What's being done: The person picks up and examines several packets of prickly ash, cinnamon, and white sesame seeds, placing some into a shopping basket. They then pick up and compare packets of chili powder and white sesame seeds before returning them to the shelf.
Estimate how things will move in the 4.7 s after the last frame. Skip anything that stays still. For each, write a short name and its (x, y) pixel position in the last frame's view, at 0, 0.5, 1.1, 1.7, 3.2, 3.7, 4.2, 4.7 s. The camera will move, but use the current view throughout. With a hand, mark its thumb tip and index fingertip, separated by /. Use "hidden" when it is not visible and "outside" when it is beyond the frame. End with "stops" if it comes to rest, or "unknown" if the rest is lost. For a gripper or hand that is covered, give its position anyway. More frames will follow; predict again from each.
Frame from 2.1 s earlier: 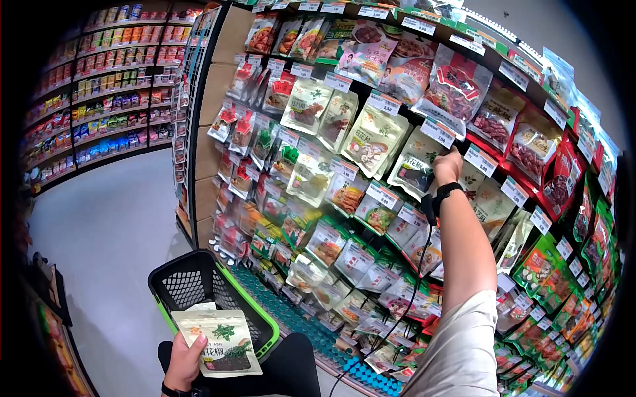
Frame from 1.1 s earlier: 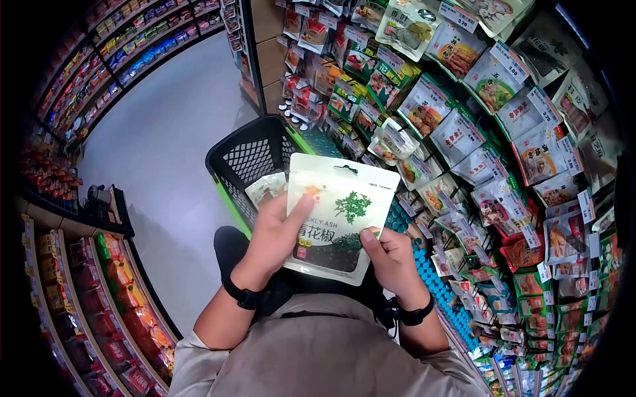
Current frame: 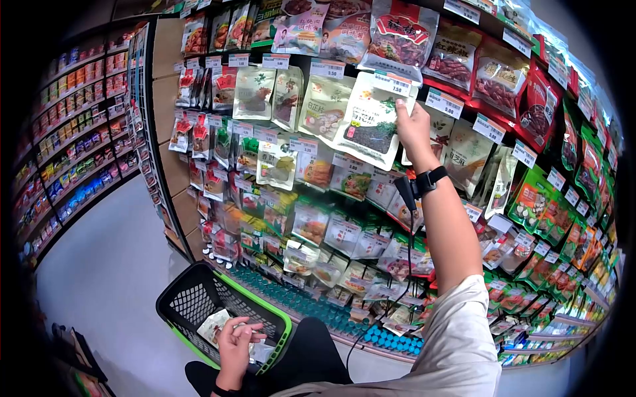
green prickly ash packet: (375, 119) (379, 121) (362, 132) hidden hidden hidden hidden hidden
white sesame seed packet: hidden hidden hidden hidden (215, 306) (244, 342) (251, 370) (254, 367)
green-edged chili powder packet: hidden hidden hidden hidden (223, 307) (256, 363) (278, 360) (275, 349)
left hand: (248, 328)/(247, 319) (244, 335)/(244, 326) (215, 350)/(220, 342) (177, 347)/(187, 336) (211, 319)/(204, 319) (232, 360)/(255, 341) (234, 370)/(254, 353) (233, 371)/(250, 355)
right hand: (399, 100)/(397, 105) (402, 102)/(403, 112) (371, 162)/(383, 161) (254, 338)/(254, 333) (227, 312)/(223, 305) (276, 379)/(270, 356) (294, 371)/(295, 359) (292, 365)/(287, 356)

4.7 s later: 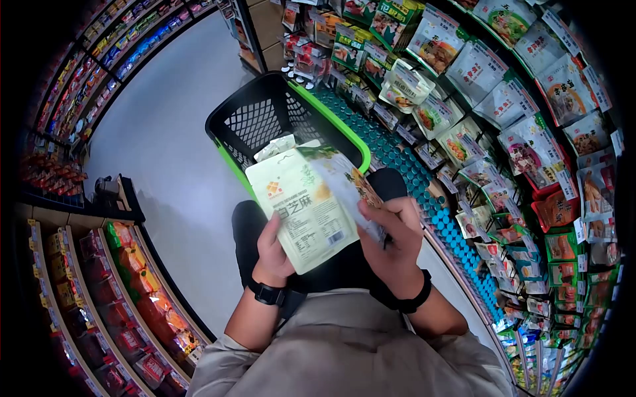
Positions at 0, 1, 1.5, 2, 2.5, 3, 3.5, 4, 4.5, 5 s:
white sesame seed packet: (301, 210) (291, 210) (285, 206) (282, 206) (287, 201) (265, 214) (259, 210) (273, 207) (291, 189) (247, 184)
green-edged chili powder packet: (348, 189) (299, 208) (297, 210) (338, 171) (348, 168) (303, 199) (300, 208) (314, 209) (334, 196) (295, 196)
left hand: (267, 210)/(302, 189) (253, 197)/(292, 180) (266, 201)/(296, 190) (274, 215)/(282, 196) (280, 209)/(287, 191) (275, 216)/(280, 198) (270, 212)/(274, 197) (288, 211)/(289, 199) (312, 203)/(307, 181) (267, 217)/(267, 191)
right hand: (362, 225)/(364, 206) (324, 225)/(335, 192) (324, 227)/(329, 206) (357, 193)/(354, 192) (367, 191)/(365, 190) (329, 219)/(331, 214) (313, 230)/(311, 224) (325, 227)/(327, 206) (351, 219)/(347, 197) (309, 221)/(301, 204)

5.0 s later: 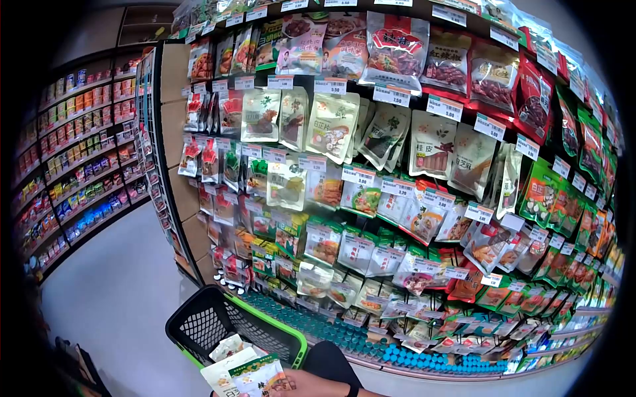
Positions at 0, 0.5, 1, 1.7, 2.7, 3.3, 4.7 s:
white sesame seed packet: (225, 379) (253, 375) (289, 373) (235, 376) (277, 369) (301, 351) (476, 169)
green-edged chili powder packet: (260, 381) (284, 372) (307, 367) (273, 361) hidden (280, 356) (245, 341)
left hand: outside/(240, 382) (238, 379)/(256, 369) (309, 372)/(315, 362) (232, 388)/(238, 380) (283, 386)/(284, 380) (306, 386)/(303, 375) (234, 357)/(233, 337)
right hand: (275, 392)/(266, 385) (297, 374)/(288, 371) (315, 369)/(304, 363) (278, 367)/(274, 363) (297, 375)/(290, 364) (318, 365)/(313, 354) (491, 177)/(493, 172)

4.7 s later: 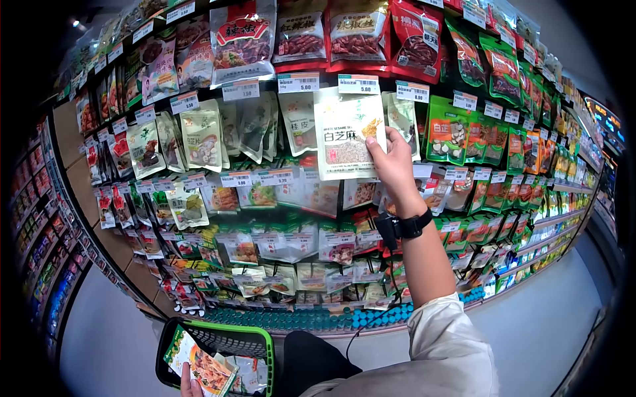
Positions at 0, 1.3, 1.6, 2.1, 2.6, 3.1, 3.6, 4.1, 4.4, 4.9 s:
white sesame seed packet: (350, 134) (335, 133) (336, 126) (334, 128) (326, 133) (327, 135) (334, 131) (330, 126) (329, 129) (324, 129)
green-edged chili powder packet: (199, 364) (188, 385) (191, 382) (192, 388) (199, 382) (196, 385) (193, 384) (199, 382) (197, 384) (196, 387)
left hand: (196, 381)/(189, 365) (187, 396)/(181, 384) (190, 394)/(184, 382) outside/(182, 387) (193, 393)/(188, 381) (192, 394)/(186, 383) (188, 394)/(182, 383) (193, 392)/(187, 380) (194, 393)/(187, 382) outside/(185, 385)
right hand: (369, 137)/(373, 131) (367, 136)/(374, 119) (360, 134)/(371, 121) (358, 132)/(364, 123) (369, 115)/(366, 102) (372, 133)/(368, 114) (379, 127)/(372, 114) (358, 113)/(352, 114) (347, 123)/(354, 105) (343, 115)/(344, 94)

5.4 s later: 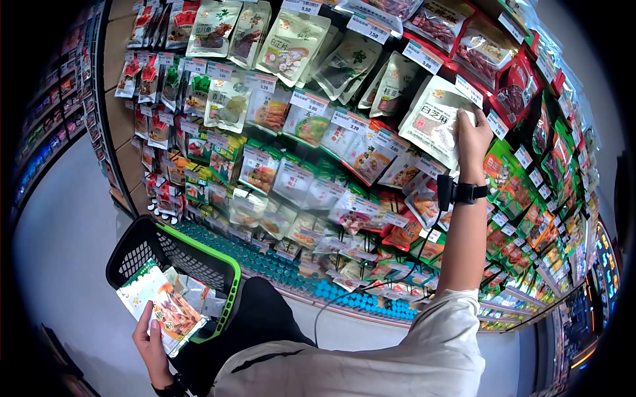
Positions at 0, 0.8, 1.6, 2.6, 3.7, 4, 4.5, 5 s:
white sesame seed packet: (437, 121) (427, 114) (431, 106) (424, 106) stops
green-edged chili powder packet: (163, 308) (160, 307) (177, 300) (204, 300) (214, 295) (218, 302) (231, 313) (216, 335)
left hand: (153, 320)/(149, 303) (152, 318)/(148, 301) (172, 315)/(168, 298) (197, 313)/(192, 294) (205, 308)/(204, 290) (211, 315)/(210, 297) (229, 325)/(198, 297) (199, 339)/(194, 322)
right hand: (463, 109)/(470, 102) (452, 108)/(459, 105) (371, 173)/(375, 172) (419, 118)/(439, 108) (410, 120)/(406, 108) (377, 208)/(385, 201) (251, 317)/(242, 313) (229, 336)/(226, 339)

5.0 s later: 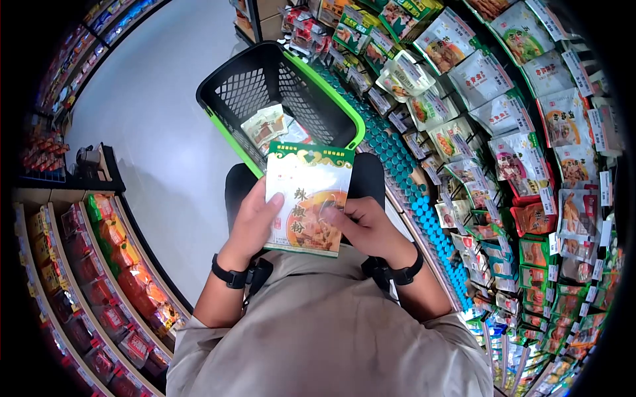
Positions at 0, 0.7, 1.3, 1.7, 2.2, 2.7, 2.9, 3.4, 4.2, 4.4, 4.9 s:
green-edged chili powder packet: (308, 199) (358, 201) (369, 213) (362, 216) (364, 244) (395, 269) (384, 256) (310, 186) (353, 167) (362, 174) (344, 183)
left hand: (281, 194)/(286, 170) (351, 206)/(343, 169) (359, 218)/(359, 210) (352, 226)/(354, 216) (347, 246)/(346, 233) (382, 274)/(385, 258) (371, 260)/(375, 249) (292, 203)/(301, 197) (323, 190)/(329, 187) (339, 199)/(342, 199) (319, 199)/(325, 189)
right hand: (327, 211)/(317, 210) (374, 226)/(367, 226) (388, 242)/(379, 235) (378, 237)/(369, 225) (373, 269)/(374, 273) (401, 295)/(394, 293) (389, 278)/(384, 262) (327, 186)/(322, 189) (367, 193)/(357, 189) (381, 198)/(372, 192) (341, 208)/(335, 199)

